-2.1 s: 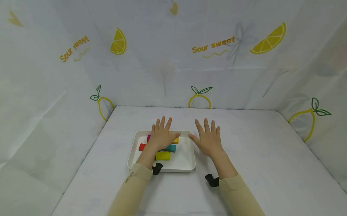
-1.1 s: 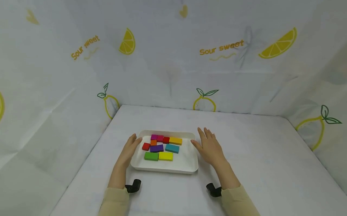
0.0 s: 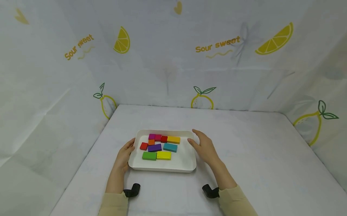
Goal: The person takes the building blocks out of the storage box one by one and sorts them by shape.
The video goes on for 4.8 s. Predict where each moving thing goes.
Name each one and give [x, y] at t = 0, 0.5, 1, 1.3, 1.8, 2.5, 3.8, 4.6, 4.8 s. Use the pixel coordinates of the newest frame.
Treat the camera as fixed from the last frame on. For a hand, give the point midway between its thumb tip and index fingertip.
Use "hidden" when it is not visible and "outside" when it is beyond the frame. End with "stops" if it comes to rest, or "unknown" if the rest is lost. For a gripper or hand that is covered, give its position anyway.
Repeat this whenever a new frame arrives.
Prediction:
teal rectangular block: [170, 148] [170, 148] [170, 148] [170, 147] [171, 147] [171, 146] [206, 135] [203, 138] [203, 138]
right hand: [194, 135] [182, 142] [178, 145] [178, 147] [177, 148] [178, 147] [214, 135] [211, 138] [210, 138]

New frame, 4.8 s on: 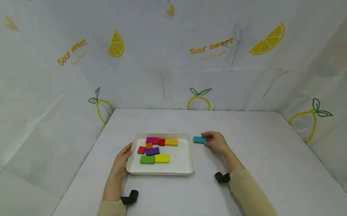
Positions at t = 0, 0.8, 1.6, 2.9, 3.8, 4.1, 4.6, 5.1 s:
yellow rectangular block: [162, 159] [162, 159] [162, 159] [162, 159] [162, 158] [166, 152] [198, 135] [214, 136]
right hand: [208, 139] [210, 137] [180, 144] [168, 158] [169, 158] [173, 152] [205, 135] [222, 136]

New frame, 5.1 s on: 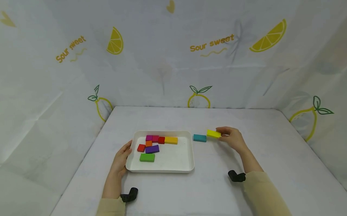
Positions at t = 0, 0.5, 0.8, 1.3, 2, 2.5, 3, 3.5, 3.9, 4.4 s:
right hand: [222, 134] [223, 138] [221, 139] [220, 139] [207, 130] [172, 140] [161, 144] [160, 146] stops

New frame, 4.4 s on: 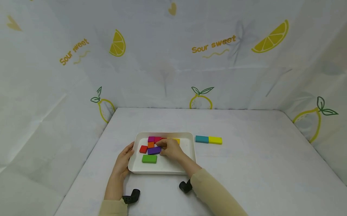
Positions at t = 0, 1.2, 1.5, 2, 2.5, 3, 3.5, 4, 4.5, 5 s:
purple rectangular block: [155, 151] [174, 136] [194, 130] [215, 132] [232, 138] [230, 142] stops
right hand: [162, 150] [182, 135] [203, 130] [224, 132] [241, 138] [239, 141] [237, 141] [237, 141] [219, 130] [188, 134]

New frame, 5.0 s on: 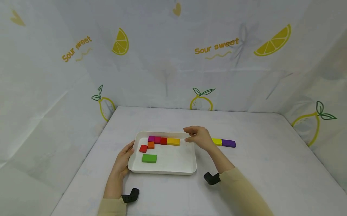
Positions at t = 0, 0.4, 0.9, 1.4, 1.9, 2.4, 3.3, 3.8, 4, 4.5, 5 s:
orange-yellow rectangular block: [173, 142] [173, 142] [173, 142] [173, 142] [173, 142] [173, 142] [218, 129] [245, 138] [246, 142] [245, 146] [243, 145]
right hand: [189, 135] [179, 139] [179, 140] [178, 141] [179, 141] [179, 142] [226, 129] [253, 139] [254, 143] [252, 146] [251, 146]

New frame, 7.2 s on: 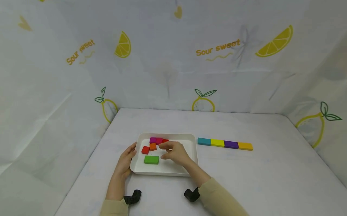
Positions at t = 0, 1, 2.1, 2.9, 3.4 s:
green rectangular block: [152, 160] [152, 160] [162, 154] [225, 140] [255, 141]
right hand: [163, 152] [157, 159] [168, 153] [233, 141] [262, 142]

